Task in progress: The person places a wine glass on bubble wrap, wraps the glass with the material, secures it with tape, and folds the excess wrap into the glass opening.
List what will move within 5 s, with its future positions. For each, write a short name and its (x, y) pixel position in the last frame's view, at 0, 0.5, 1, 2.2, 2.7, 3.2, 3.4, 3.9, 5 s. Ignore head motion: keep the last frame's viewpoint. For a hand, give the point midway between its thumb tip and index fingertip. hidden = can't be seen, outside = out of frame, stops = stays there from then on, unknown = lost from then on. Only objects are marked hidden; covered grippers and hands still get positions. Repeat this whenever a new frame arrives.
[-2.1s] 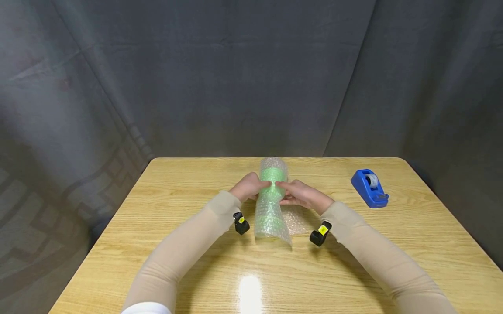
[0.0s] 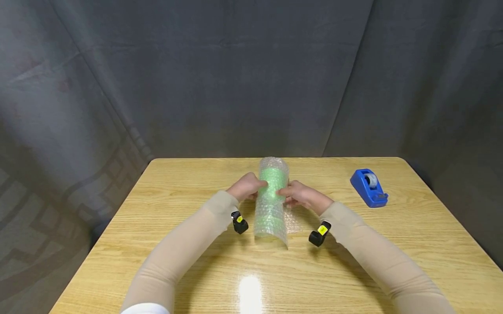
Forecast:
right hand: (281, 194) (287, 194) (279, 190) (277, 195) (281, 193) (293, 190) (291, 197) (288, 200) (281, 198)

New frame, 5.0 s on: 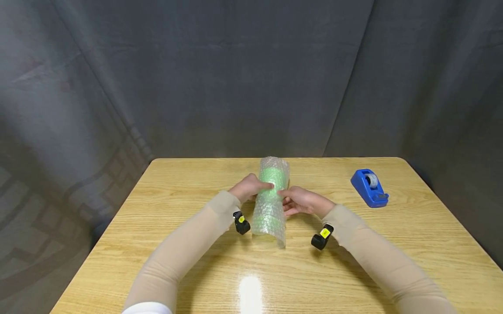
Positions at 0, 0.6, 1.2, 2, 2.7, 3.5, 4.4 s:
green wine glass in bubble wrap: (270, 201) (280, 199) (278, 199) (278, 199) (276, 200) (282, 200) (280, 202)
left hand: (270, 186) (281, 189) (273, 189) (278, 185) (277, 186) (280, 184) (275, 190)
right hand: (281, 198) (289, 196) (286, 196) (286, 195) (291, 196) (294, 194) (294, 188)

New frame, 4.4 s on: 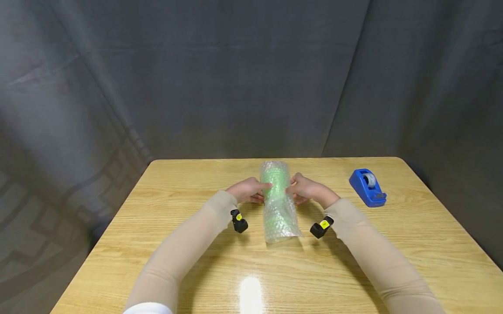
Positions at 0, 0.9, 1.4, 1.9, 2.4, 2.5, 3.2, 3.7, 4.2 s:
left hand: (273, 190) (275, 182) (275, 184) (280, 183) (278, 185) (276, 186) (282, 183) (282, 187) (281, 187)

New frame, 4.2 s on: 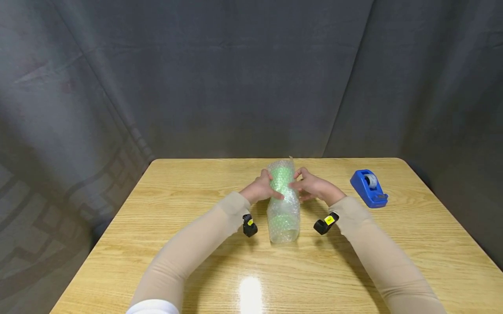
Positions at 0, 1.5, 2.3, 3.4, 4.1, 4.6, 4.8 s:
left hand: (282, 187) (284, 188) (281, 193) (280, 197) stops

